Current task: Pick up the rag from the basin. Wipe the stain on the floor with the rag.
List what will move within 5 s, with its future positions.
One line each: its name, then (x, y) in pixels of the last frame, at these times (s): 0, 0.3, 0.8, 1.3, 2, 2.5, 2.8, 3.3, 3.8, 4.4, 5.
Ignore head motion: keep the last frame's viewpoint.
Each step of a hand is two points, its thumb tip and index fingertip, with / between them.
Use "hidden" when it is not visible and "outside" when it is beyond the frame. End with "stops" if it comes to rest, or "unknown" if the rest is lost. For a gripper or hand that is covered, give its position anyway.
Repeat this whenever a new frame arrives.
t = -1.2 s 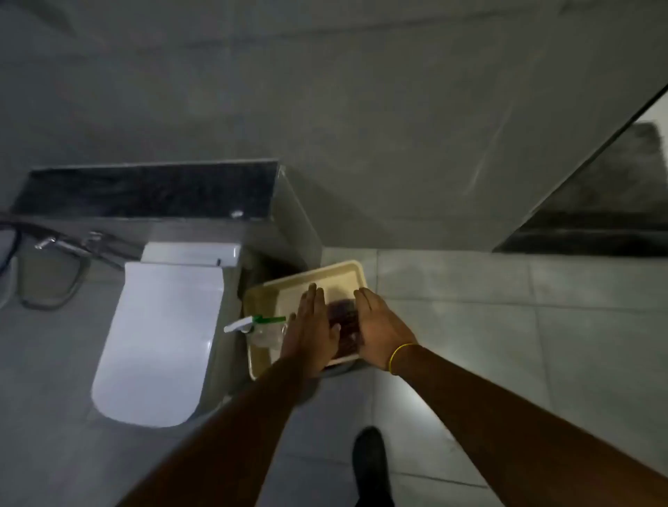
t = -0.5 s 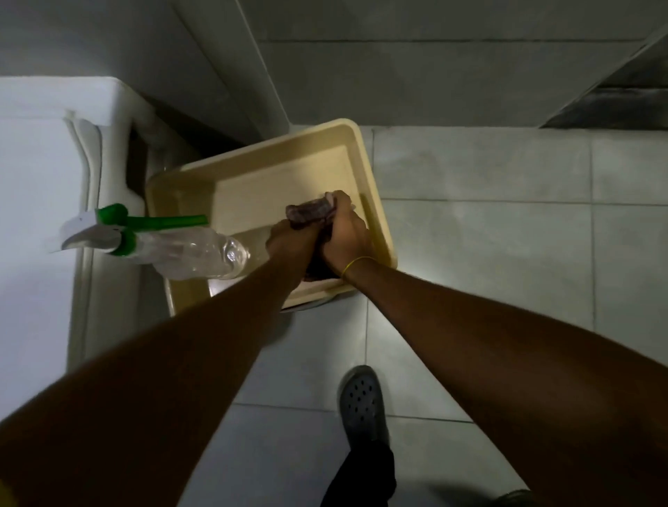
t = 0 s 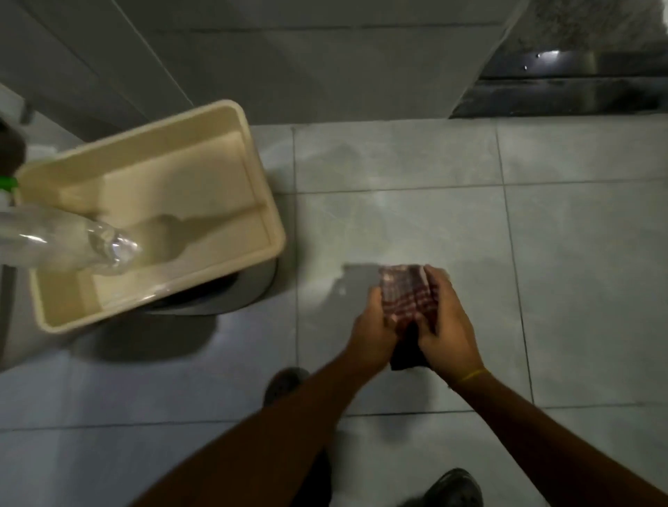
red checkered rag: (408, 308) (465, 374) (452, 325) (437, 388) (476, 370) (397, 391) (477, 353) (417, 402) (390, 340) (436, 328) (442, 362)
left hand: (403, 311)/(401, 295) (447, 382)/(449, 371) (364, 359)/(355, 328) (364, 357)/(355, 327) (362, 358)/(354, 328) (361, 357)/(354, 328) (361, 355)/(354, 327) (360, 354)/(355, 327) (362, 357)/(352, 326) (364, 358)/(353, 326) (366, 352)/(357, 327)
right hand: (418, 316)/(425, 269) (465, 377)/(478, 355) (434, 331)/(453, 308) (416, 397)/(433, 372) (454, 373)/(477, 360) (387, 409)/(400, 379) (455, 355)/(479, 341) (412, 412)/(425, 384) (378, 355)/(391, 327) (416, 338)/(435, 316) (422, 373)/(439, 350)

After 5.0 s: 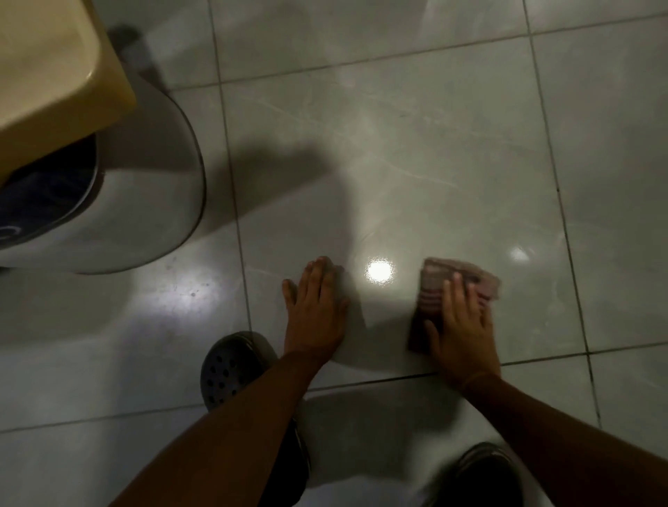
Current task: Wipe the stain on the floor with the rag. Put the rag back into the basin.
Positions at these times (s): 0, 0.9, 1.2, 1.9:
red checkered rag: (454, 303) (392, 208) outside outside
left hand: (345, 299)/(331, 267) (366, 184)/(368, 159) outside outside
right hand: (427, 320)/(449, 288) (408, 202)/(434, 144) outside outside

